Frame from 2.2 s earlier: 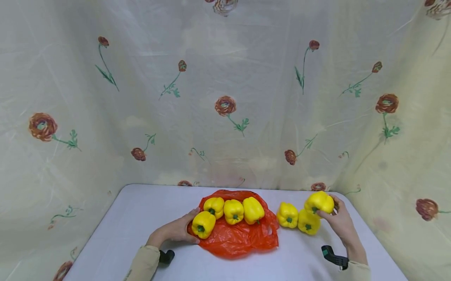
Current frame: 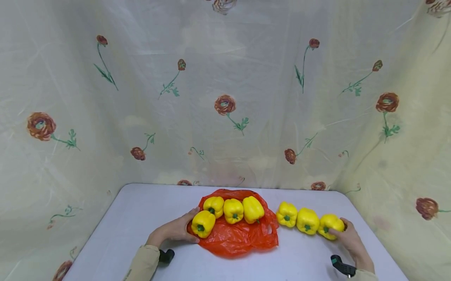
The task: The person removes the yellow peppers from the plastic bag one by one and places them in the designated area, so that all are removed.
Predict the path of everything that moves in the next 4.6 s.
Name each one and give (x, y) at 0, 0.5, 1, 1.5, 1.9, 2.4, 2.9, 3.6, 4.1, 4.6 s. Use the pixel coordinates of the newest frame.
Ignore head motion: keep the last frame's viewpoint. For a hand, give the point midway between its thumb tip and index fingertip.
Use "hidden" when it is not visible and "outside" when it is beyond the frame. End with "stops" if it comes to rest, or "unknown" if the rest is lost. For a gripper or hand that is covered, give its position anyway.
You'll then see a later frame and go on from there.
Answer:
right hand: (332, 218) (333, 218) (337, 213) (344, 210) (348, 205) (341, 198) (329, 193) (306, 189) (287, 190) (266, 196)

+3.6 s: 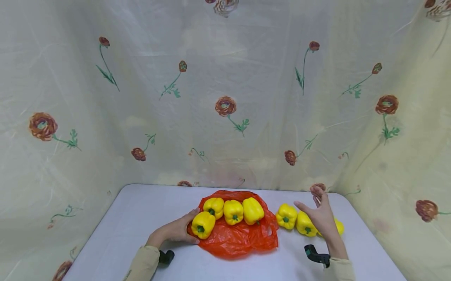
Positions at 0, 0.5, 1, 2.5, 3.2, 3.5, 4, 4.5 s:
right hand: (306, 190) (287, 192) (266, 197) (229, 208) (217, 212) (214, 214) (213, 217) (213, 218)

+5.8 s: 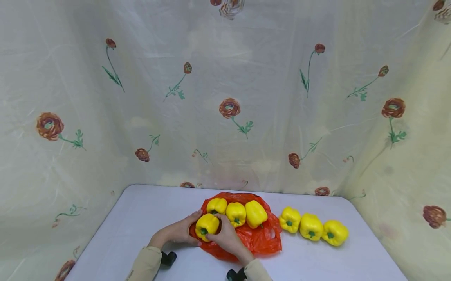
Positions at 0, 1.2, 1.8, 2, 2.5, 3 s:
yellow bell pepper: (207, 226) (214, 226) (220, 230) (225, 231) (241, 222) (269, 209)
right hand: (216, 219) (222, 217) (227, 220) (232, 220) (247, 212) (273, 201)

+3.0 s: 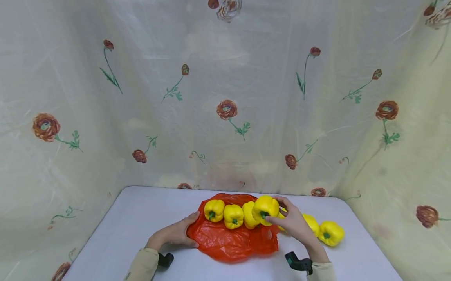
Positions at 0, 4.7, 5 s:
yellow bell pepper: (266, 210) (357, 241) (357, 241)
right hand: (270, 202) (366, 228) (366, 220)

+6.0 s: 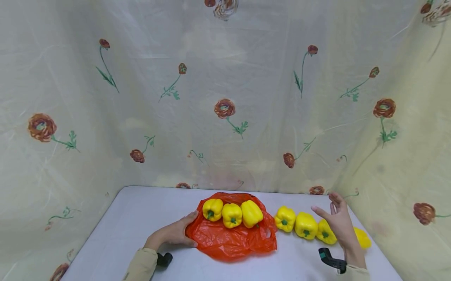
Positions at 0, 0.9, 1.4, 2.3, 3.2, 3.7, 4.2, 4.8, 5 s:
right hand: (323, 195) (278, 199) (265, 204) (259, 203) (254, 206) (254, 209) stops

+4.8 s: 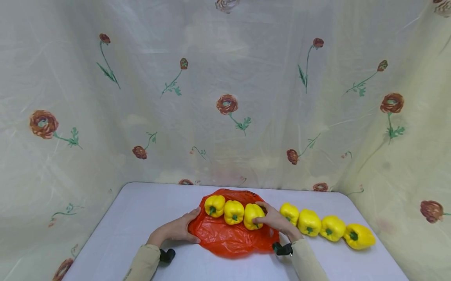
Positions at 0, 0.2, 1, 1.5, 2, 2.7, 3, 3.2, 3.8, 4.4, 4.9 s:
yellow bell pepper: (254, 216) (254, 217) (257, 215) (263, 216) (276, 223) (292, 235) (294, 238) (293, 240) stops
right hand: (256, 207) (257, 207) (259, 205) (266, 207) (277, 212) (292, 224) (293, 227) (292, 228) (292, 230) (293, 224) (292, 212)

